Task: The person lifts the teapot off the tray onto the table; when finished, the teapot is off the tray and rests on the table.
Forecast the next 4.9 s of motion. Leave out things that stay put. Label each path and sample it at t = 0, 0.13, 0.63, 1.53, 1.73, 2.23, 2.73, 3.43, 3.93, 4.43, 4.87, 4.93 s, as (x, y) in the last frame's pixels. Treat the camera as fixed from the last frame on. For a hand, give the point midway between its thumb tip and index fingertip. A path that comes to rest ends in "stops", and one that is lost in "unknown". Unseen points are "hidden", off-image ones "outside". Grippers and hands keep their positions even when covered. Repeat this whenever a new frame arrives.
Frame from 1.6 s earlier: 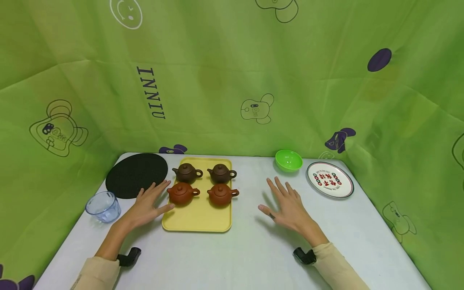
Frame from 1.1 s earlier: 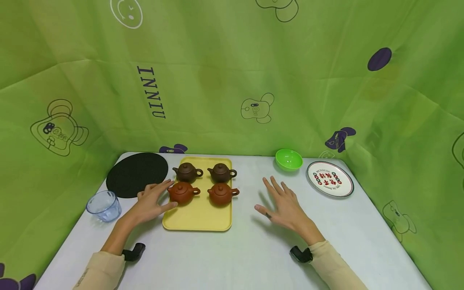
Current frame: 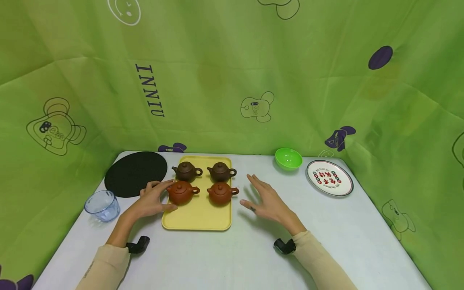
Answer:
red clay teapot: (220, 193) (220, 193) (220, 193) (220, 193) (220, 193) (220, 193) (220, 193) (220, 193) (222, 191) (230, 187) (241, 182) (243, 181)
right hand: (244, 189) (241, 189) (235, 188) (232, 189) (232, 189) (232, 191) (232, 192) (231, 191) (234, 189) (243, 185) (254, 180) (255, 179)

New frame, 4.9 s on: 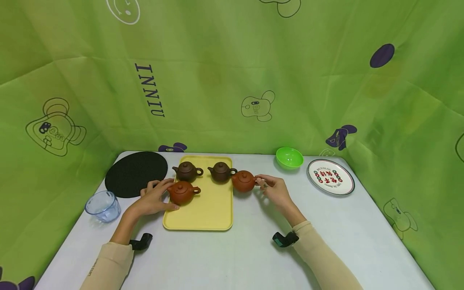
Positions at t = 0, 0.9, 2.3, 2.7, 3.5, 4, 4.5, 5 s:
right hand: (256, 179) (264, 175) (263, 174) (263, 174) (265, 172) (251, 177) (231, 188) (213, 195)

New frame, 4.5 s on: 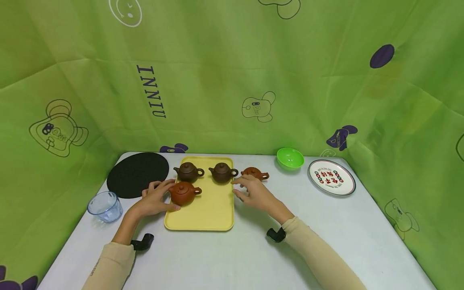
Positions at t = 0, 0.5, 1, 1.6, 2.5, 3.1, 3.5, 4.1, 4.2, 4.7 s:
red clay teapot: (183, 193) (183, 193) (183, 193) (183, 193) (182, 193) (183, 194) (191, 192) (216, 190) (220, 190) (234, 190)
right hand: (232, 188) (214, 195) (205, 194) (197, 193) (193, 192) (194, 191) (202, 189) (229, 186) (233, 186) (247, 187)

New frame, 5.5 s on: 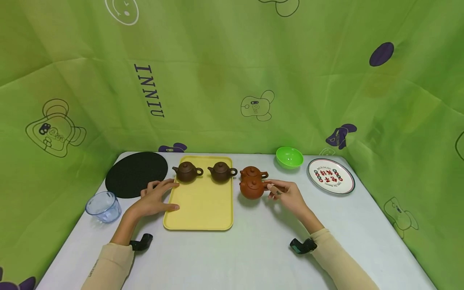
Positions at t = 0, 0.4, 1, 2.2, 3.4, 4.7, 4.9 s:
red clay teapot: (252, 188) (262, 186) (274, 183) (282, 179) stops
right hand: (266, 185) (276, 184) (289, 181) (296, 178) (298, 176) (254, 171) (245, 171)

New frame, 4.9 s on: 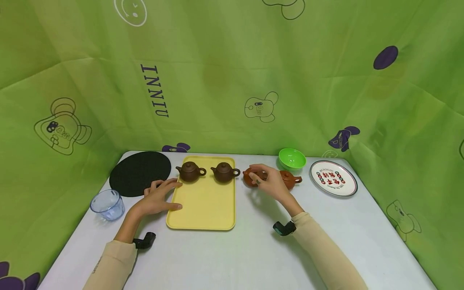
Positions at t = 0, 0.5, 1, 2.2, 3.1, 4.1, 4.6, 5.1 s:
dark brown clay teapot: (224, 172) (224, 172) (224, 172) (223, 172) (227, 177) (249, 192) (253, 196) (254, 197)
right hand: (249, 171) (237, 170) (233, 170) (232, 169) (237, 174) (261, 191) (265, 195) (266, 196)

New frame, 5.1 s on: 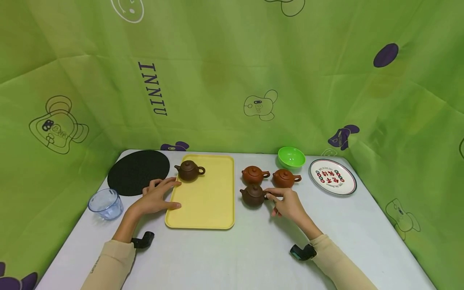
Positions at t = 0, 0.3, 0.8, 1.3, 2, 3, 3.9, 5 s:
dark brown clay teapot: (188, 170) (188, 170) (188, 170) (188, 170) (188, 170) (188, 170) (188, 170) (200, 168)
right hand: (265, 195) (265, 196) (265, 196) (260, 186) (224, 179) (201, 168) (198, 168) (211, 165)

